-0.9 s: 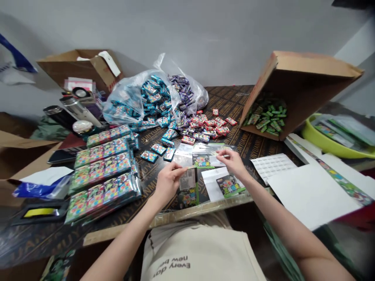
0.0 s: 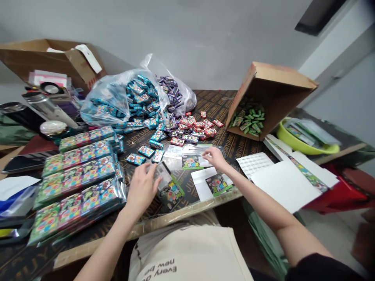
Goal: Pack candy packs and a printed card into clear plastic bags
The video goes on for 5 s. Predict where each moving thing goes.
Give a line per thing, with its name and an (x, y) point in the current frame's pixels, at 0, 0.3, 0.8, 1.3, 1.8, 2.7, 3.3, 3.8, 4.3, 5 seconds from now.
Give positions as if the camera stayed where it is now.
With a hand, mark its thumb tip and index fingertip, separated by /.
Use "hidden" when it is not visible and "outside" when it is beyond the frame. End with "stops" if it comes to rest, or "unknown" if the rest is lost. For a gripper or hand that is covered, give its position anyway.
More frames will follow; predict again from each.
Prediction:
clear bag with printed card and candy packs: (169, 186) (157, 184) (168, 176) (169, 187) (168, 189) (165, 195) (166, 194) (165, 195) (149, 187) (73, 205)
clear bag with green printed card: (198, 159) (198, 159) (198, 159) (198, 159) (198, 159) (198, 159) (198, 159) (198, 159) (198, 159) (188, 144)
left hand: (161, 178)/(162, 164) (163, 199)/(172, 180) (169, 171)/(164, 151) (164, 165)/(163, 164) (166, 169)/(163, 170) (163, 190)/(166, 189) (166, 181)/(167, 183) (165, 183)/(163, 184) (145, 201)/(144, 186) (108, 210)/(107, 195)
right hand: (203, 157)/(202, 157) (205, 172)/(206, 171) (206, 173)/(206, 171) (207, 171)/(206, 174) (182, 165)/(183, 153) (182, 182)/(180, 170) (175, 165)/(178, 166) (165, 177)/(171, 176) (184, 160)/(186, 150) (200, 142)/(202, 142)

